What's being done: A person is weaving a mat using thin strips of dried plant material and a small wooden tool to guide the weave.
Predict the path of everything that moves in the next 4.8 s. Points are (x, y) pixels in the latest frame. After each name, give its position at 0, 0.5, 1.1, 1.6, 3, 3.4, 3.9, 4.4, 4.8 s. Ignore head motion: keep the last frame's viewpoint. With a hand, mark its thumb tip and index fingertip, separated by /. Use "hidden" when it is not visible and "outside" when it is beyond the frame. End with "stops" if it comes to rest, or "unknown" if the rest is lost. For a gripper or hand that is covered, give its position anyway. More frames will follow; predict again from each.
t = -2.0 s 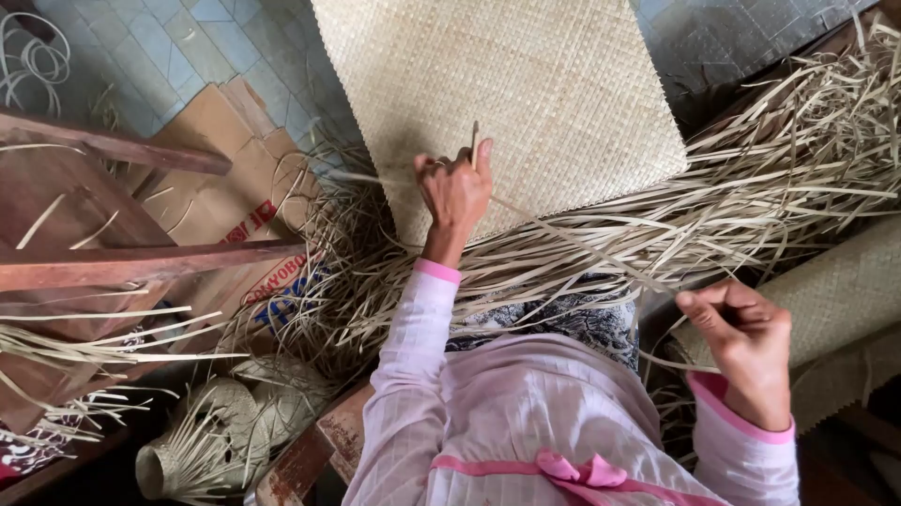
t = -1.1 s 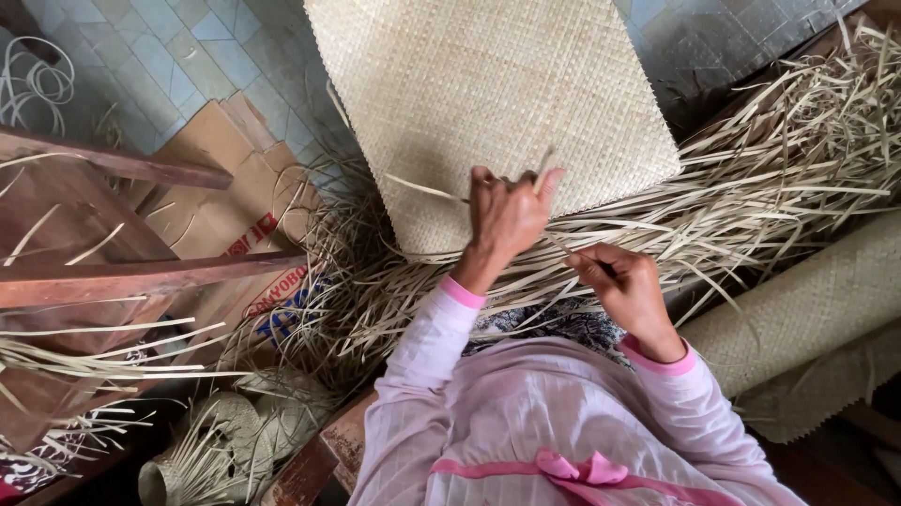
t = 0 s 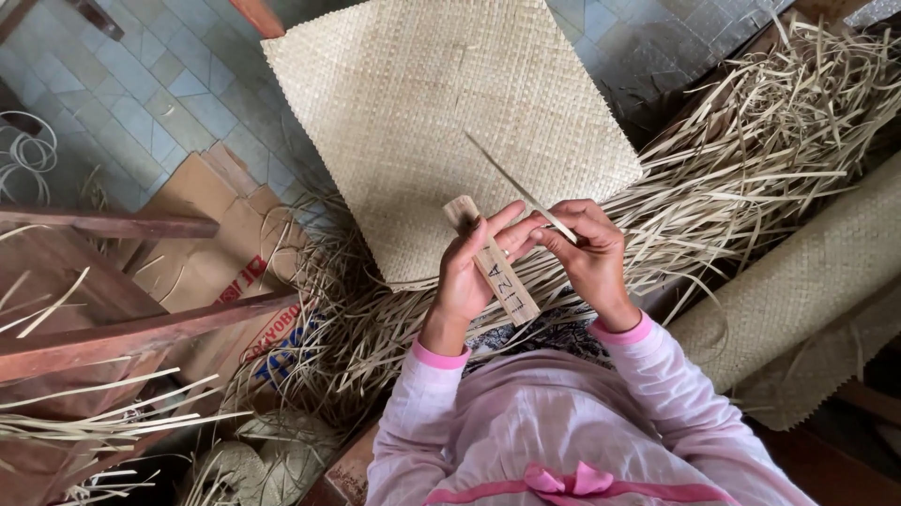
small flat wooden tool: (491, 261) (491, 260) (492, 260) (496, 264) (499, 267) (511, 273) (552, 241) (537, 198) (388, 142)
single thin dried leaf strip: (521, 190) (594, 194) (516, 197) (507, 196) (486, 201) (533, 171) (502, 180) (448, 209) (486, 217)
left hand: (479, 217)/(522, 199) (476, 216)/(521, 198) (475, 216)/(522, 200) (479, 223)/(520, 201) (483, 222)/(529, 204) (497, 229)/(542, 208) (584, 242)/(581, 216) (562, 195)/(539, 210) (402, 136)/(408, 168)
right hand: (532, 233)/(538, 218) (570, 208)/(580, 182) (548, 229)/(540, 219) (543, 236)/(540, 220) (530, 253)/(540, 233) (573, 212)/(557, 235) (564, 245)/(567, 261) (556, 259)/(557, 279) (616, 289)/(609, 289)

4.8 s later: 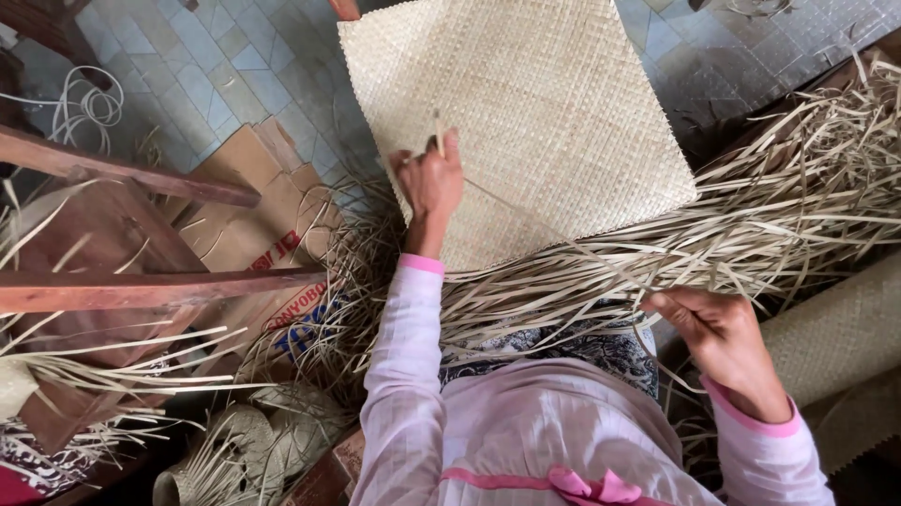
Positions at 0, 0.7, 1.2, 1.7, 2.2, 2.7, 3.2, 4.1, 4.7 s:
small flat wooden tool: (439, 136) (585, 198) (611, 207) (471, 132) (452, 148) (640, 216) (660, 240) (566, 161) (462, 115)
single thin dried leaf strip: (528, 219) (510, 183) (518, 198) (580, 226) (719, 159) (654, 248) (560, 217) (596, 225) (611, 226)
left hand: (454, 132)/(454, 164) (609, 207)/(576, 221) (629, 212)/(603, 217) (484, 131)/(473, 156) (472, 142)/(468, 146) (662, 226)/(641, 241) (687, 251)/(650, 244) (587, 161)/(564, 179) (478, 112)/(473, 139)
right hand: (655, 305)/(647, 304) (589, 254)/(580, 260) (601, 264)/(596, 280) (739, 314)/(740, 308) (768, 253)/(748, 258) (658, 266)/(651, 257) (628, 281)/(630, 286) (660, 313)/(656, 316) (767, 329)/(768, 327)

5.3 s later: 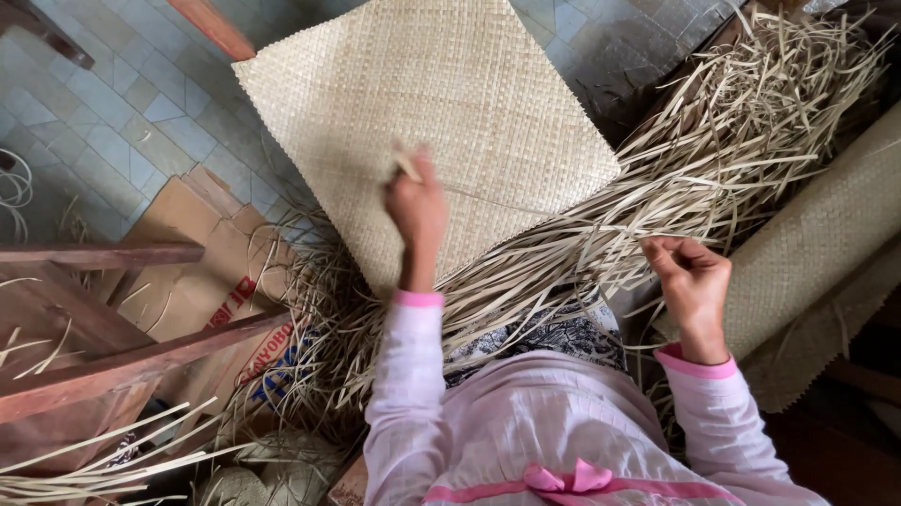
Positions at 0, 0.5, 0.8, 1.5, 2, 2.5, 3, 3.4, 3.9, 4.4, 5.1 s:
small flat wooden tool: (407, 164) (575, 209) (500, 165) (389, 165) (580, 320) (543, 266) (483, 213) (345, 161) (356, 168) (585, 220) (354, 180)
single thin dried leaf strip: (528, 211) (480, 208) (538, 217) (660, 207) (585, 288) (496, 209) (426, 192) (512, 244) (645, 235) (511, 203) (700, 189)
left hand: (426, 152)/(435, 149) (595, 208)/(569, 220) (520, 156)/(506, 184) (404, 145)/(411, 171) (601, 283)/(609, 264) (577, 267)/(602, 241) (517, 190)/(510, 205) (361, 146)/(375, 147) (377, 153)/(383, 147) (616, 232)/(590, 248) (370, 170)/(384, 203)
right hand: (641, 243)/(645, 243) (590, 266)/(596, 263) (616, 283)/(617, 277) (722, 255)/(717, 254) (617, 284)/(602, 293) (605, 283)/(600, 290) (583, 301)/(580, 314) (664, 343)/(658, 352) (666, 282)/(656, 273) (603, 281)/(612, 287) (799, 282)/(795, 285)

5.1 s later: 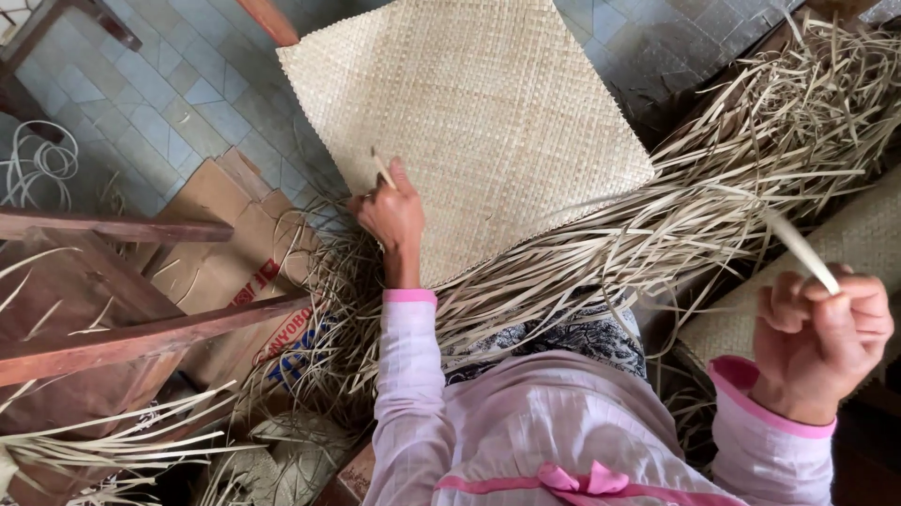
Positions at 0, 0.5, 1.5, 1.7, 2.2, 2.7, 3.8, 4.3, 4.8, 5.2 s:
small flat wooden tool: (383, 170) (533, 214) (547, 239) (547, 236) (590, 238) (529, 209) (426, 202) (581, 240) (489, 194) (381, 193)
single thin dried leaf strip: (732, 194) (570, 241) (482, 201) (482, 204) (496, 231) (471, 224) (497, 237) (505, 201) (532, 248) (551, 273)
left hand: (399, 160)/(410, 194) (563, 224)/(575, 216) (562, 197)/(576, 222) (568, 187)/(576, 216) (606, 238)/(584, 237) (550, 199)/(536, 215) (444, 181)/(439, 195) (603, 235)/(586, 236) (507, 186)/(502, 179) (401, 176)/(397, 179)
right hand: (831, 293)/(827, 296) (590, 264)/(588, 258) (597, 255)/(587, 254) (591, 264)/(577, 268) (583, 271)/(578, 270) (578, 288)/(576, 289) (605, 278)/(602, 280) (591, 270)/(590, 269) (617, 310)/(608, 315) (791, 373)/(771, 359)

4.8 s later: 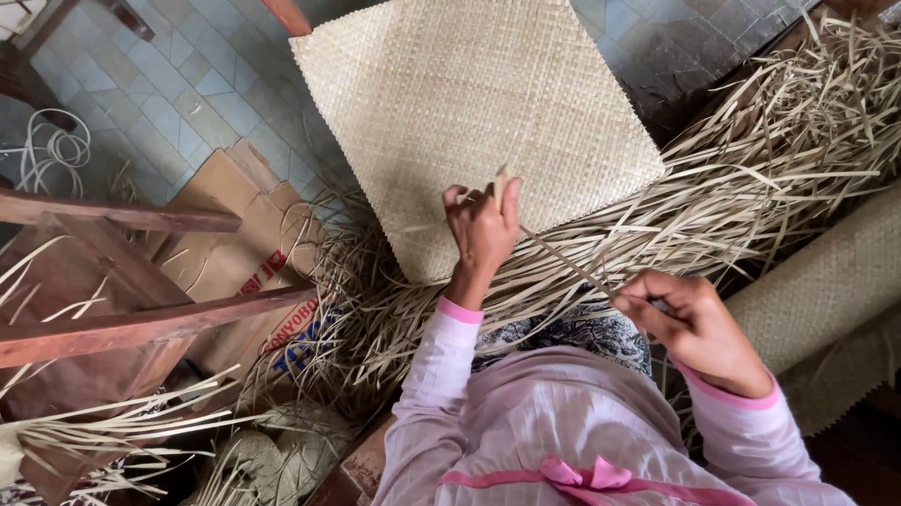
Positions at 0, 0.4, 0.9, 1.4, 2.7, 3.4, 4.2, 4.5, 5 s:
small flat wooden tool: (500, 188) (391, 186) (430, 211) (417, 216) (504, 223) (392, 197) (410, 197) (547, 252) (463, 206)
single thin dried leaf strip: (542, 243) (561, 269) (489, 160) (485, 251) (528, 254) (465, 213) (520, 225) (481, 227) (510, 256)
left hand: (518, 181)/(513, 174) (412, 169)/(407, 172) (450, 198)/(468, 215) (436, 199)/(432, 183) (516, 205)/(519, 204) (404, 184)/(404, 183) (424, 185)/(419, 187) (573, 241)/(565, 242) (483, 194)/(472, 194)
right hand: (628, 307)/(619, 313) (806, 375)/(786, 360) (624, 282)/(615, 263) (590, 297)/(581, 290) (602, 310)/(595, 306) (596, 271)/(590, 265) (605, 264)/(601, 261) (589, 261)/(586, 257) (586, 311)/(583, 317)

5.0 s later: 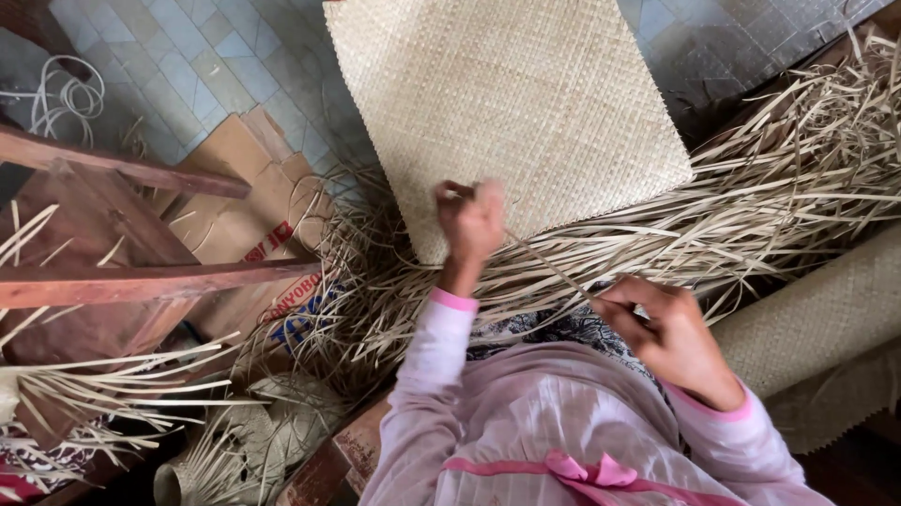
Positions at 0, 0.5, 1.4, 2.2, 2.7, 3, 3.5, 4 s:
small flat wooden tool: (483, 195) (554, 247) (351, 197) (449, 185) (527, 225) (580, 242) (482, 192) (381, 190)
single thin dried leaf strip: (528, 249) (584, 250) (512, 247) (517, 233) (560, 237) (507, 233) (531, 241) (540, 263)
left hand: (505, 184)/(492, 184) (579, 248)/(594, 228) (362, 186)/(358, 211) (475, 174)/(464, 171) (557, 218)/(549, 222) (605, 239)/(592, 236) (507, 182)/(494, 182) (392, 184)/(397, 202)
right hand: (601, 309)/(598, 314) (610, 269)/(605, 275) (669, 308)/(662, 304) (614, 272)/(604, 269) (610, 264)/(603, 269) (597, 268)/(593, 275) (617, 296)/(611, 305) (714, 326)/(705, 332)

